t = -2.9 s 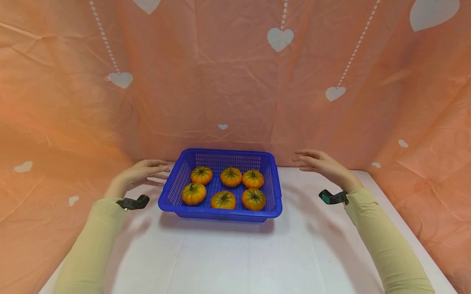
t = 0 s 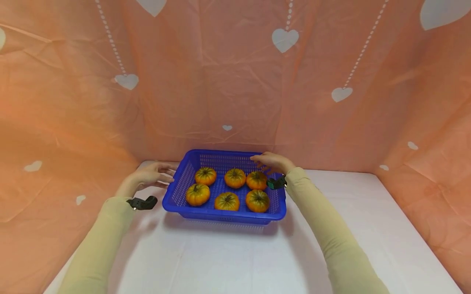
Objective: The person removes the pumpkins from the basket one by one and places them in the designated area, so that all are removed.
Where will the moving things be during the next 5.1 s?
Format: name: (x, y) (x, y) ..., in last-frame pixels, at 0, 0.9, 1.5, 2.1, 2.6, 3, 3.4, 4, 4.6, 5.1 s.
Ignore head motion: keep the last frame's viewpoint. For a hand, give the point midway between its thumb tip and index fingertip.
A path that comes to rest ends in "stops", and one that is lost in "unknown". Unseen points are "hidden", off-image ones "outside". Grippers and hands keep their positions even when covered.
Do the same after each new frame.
small orange pumpkin: (256, 180) (251, 181) (247, 183) (246, 184) (246, 184) (247, 184) (247, 178) (250, 167) (272, 157) (293, 160)
right hand: (250, 161) (247, 165) (243, 175) (242, 176) (242, 177) (242, 177) (242, 171) (245, 159) (269, 149) (290, 153)

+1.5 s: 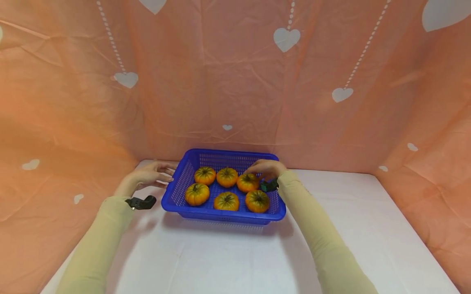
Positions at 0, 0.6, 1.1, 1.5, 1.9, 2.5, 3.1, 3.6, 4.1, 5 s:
small orange pumpkin: (247, 183) (246, 184) (246, 184) (246, 184) (247, 178) (250, 167) (273, 157) (294, 160) (304, 166) (299, 180)
right hand: (242, 175) (242, 176) (242, 177) (242, 177) (242, 171) (245, 159) (270, 149) (291, 153) (301, 159) (298, 174)

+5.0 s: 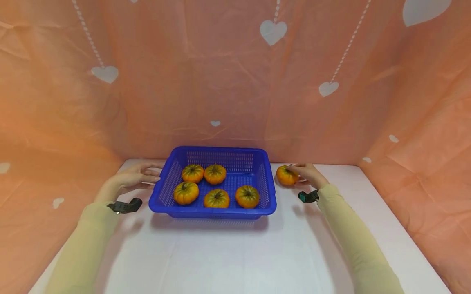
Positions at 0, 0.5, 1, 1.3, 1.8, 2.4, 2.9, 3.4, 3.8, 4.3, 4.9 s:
right hand: (286, 169) (286, 171) (285, 171) (286, 171) (291, 166) (290, 151) (276, 147) (261, 151) (246, 163) (239, 174) (236, 184)

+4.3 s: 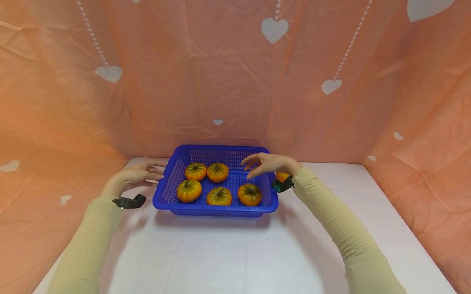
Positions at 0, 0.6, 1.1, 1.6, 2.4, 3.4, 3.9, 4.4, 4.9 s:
small orange pumpkin: (249, 194) (249, 194) (249, 194) (250, 195) (247, 199) (248, 200) (245, 192) (255, 172) (274, 165)
right hand: (241, 172) (239, 182) (240, 187) (241, 189) (241, 196) (242, 198) (240, 186) (253, 165) (273, 157)

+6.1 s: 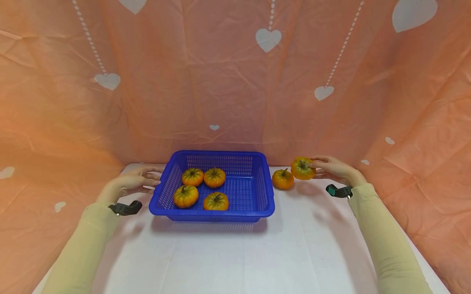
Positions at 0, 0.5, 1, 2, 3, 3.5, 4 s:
small orange pumpkin: (303, 168) (307, 172) (307, 175) (307, 179) stops
right hand: (306, 162) (311, 168) (311, 171) (312, 176) stops

